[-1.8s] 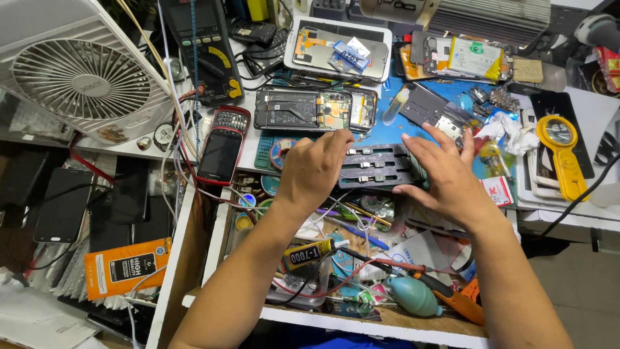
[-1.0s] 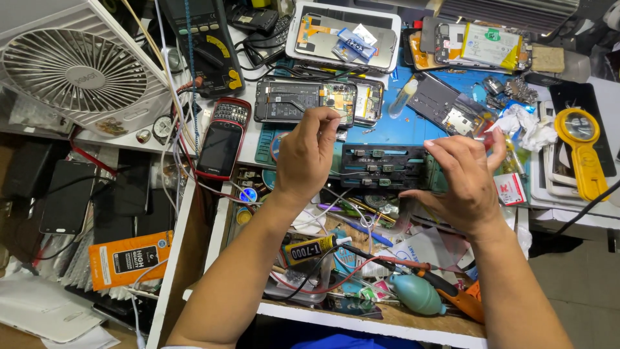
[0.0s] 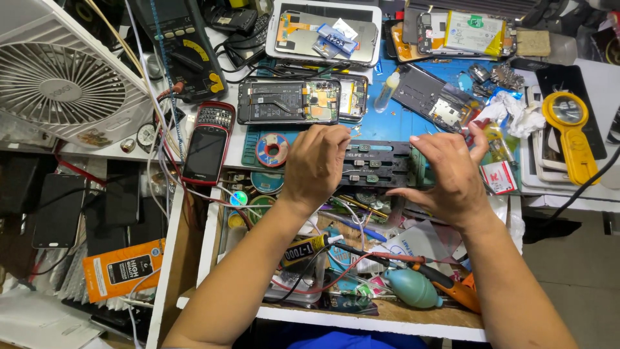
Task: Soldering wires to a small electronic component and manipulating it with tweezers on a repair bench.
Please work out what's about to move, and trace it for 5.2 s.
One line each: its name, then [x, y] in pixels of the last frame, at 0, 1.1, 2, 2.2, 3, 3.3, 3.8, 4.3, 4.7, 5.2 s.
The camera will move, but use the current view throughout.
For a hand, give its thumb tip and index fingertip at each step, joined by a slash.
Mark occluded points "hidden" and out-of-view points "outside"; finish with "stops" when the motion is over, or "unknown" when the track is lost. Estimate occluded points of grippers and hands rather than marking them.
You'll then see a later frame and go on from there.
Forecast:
curved metal tweezers: hidden [471, 146] [398, 161] [397, 161] [398, 161] [398, 161] [398, 160] [412, 156] [482, 135] [476, 142]
right hand: [389, 189]/[411, 136] [462, 153]/[467, 137] [429, 155]/[408, 155] [427, 153]/[406, 155] [426, 154]/[405, 154] [428, 155]/[406, 155] [431, 154]/[408, 156] [441, 148]/[421, 151] [518, 151]/[495, 137] [502, 154]/[485, 142]

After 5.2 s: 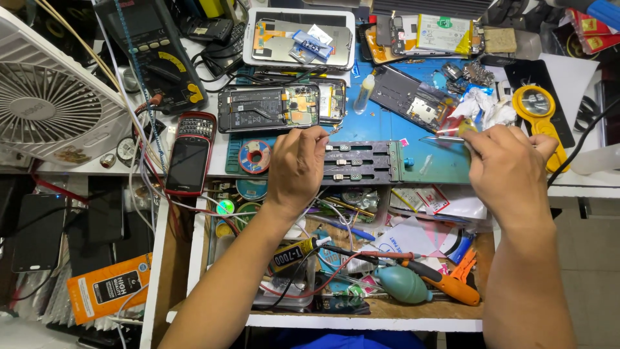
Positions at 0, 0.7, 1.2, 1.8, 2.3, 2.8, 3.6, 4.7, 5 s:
curved metal tweezers: [450, 139] [451, 135] [440, 137] [427, 142] [431, 154] [431, 154] hidden [425, 142] [435, 155]
blue-handled soldering iron: [599, 8] [599, 8] [599, 8] [599, 8] [599, 8] [551, 50] [373, 135] [378, 145] [378, 145]
tiny electronic component with wires: [331, 133] [332, 134] [331, 137] [343, 144] [343, 144] [317, 129] [316, 127] [311, 125] [322, 130]
left hand: [325, 141]/[321, 133] [324, 141]/[322, 135] [325, 141]/[323, 137] [337, 147]/[333, 142] [338, 148]/[333, 143] [311, 133]/[310, 130] [308, 130]/[306, 128] [303, 129]/[301, 125] [313, 135]/[310, 130]
right hand: [478, 148]/[460, 138] [473, 148]/[467, 136] [456, 155]/[453, 137] [439, 157]/[437, 139] [568, 52]/[603, 36] [619, 73]/[595, 74] [382, 107]/[389, 92] [438, 163]/[439, 141] [452, 169]/[448, 149]

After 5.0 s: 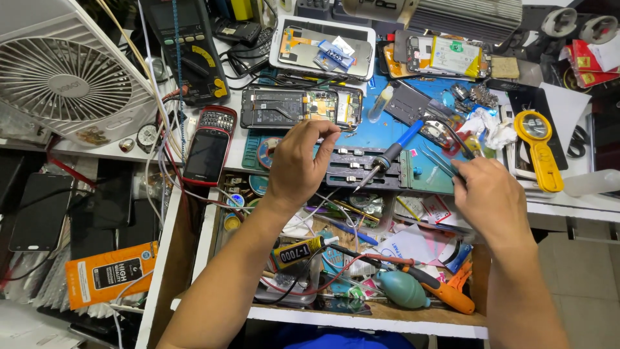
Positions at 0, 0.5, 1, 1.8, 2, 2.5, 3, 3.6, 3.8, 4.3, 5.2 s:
curved metal tweezers: [444, 165] [446, 156] [415, 170] [402, 174] [402, 174] stops
tiny electronic component with wires: [345, 131] [365, 159] [370, 169] stops
left hand: [336, 135]/[334, 130] [357, 161]/[355, 157] [363, 170]/[361, 166] stops
right hand: [457, 180]/[454, 161] [463, 169]/[462, 154] [438, 178]/[432, 166] [429, 185]/[418, 174] stops

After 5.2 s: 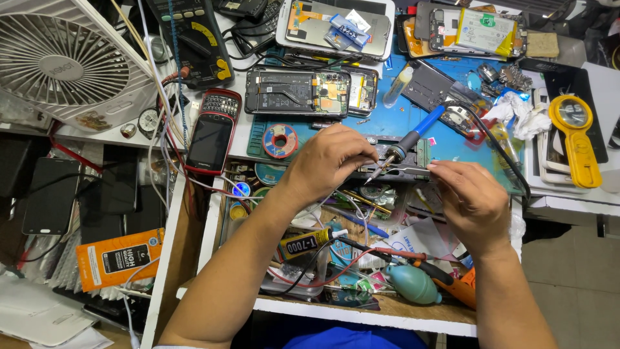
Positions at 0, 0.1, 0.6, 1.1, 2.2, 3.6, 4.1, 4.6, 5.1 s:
curved metal tweezers: [415, 170] [415, 170] [414, 168] [414, 168] [417, 169] [431, 164] [422, 166] stops
right hand: [446, 178]/[432, 168] [447, 179]/[432, 168] [443, 177]/[432, 168] [445, 178]/[432, 169] [446, 178]/[432, 168] [448, 175]/[446, 160] [442, 176]/[437, 164] stops

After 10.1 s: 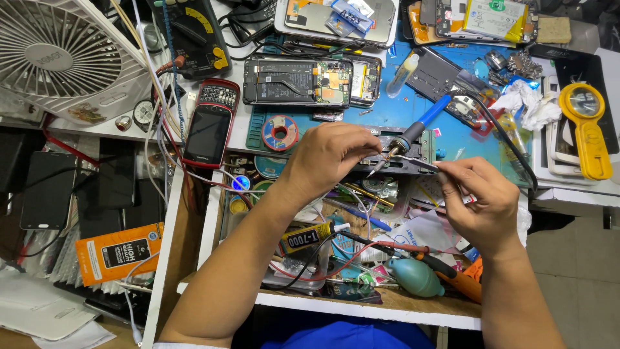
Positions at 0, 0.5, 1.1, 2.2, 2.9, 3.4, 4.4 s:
curved metal tweezers: [422, 163] [420, 164] [420, 164] [420, 164] [449, 153] [438, 165] [435, 172]
right hand: [442, 174]/[437, 165] [438, 175]/[434, 166] [437, 175]/[433, 167] [437, 175]/[434, 166] [456, 171]/[458, 158] [452, 178]/[451, 170] [444, 184]/[444, 175]

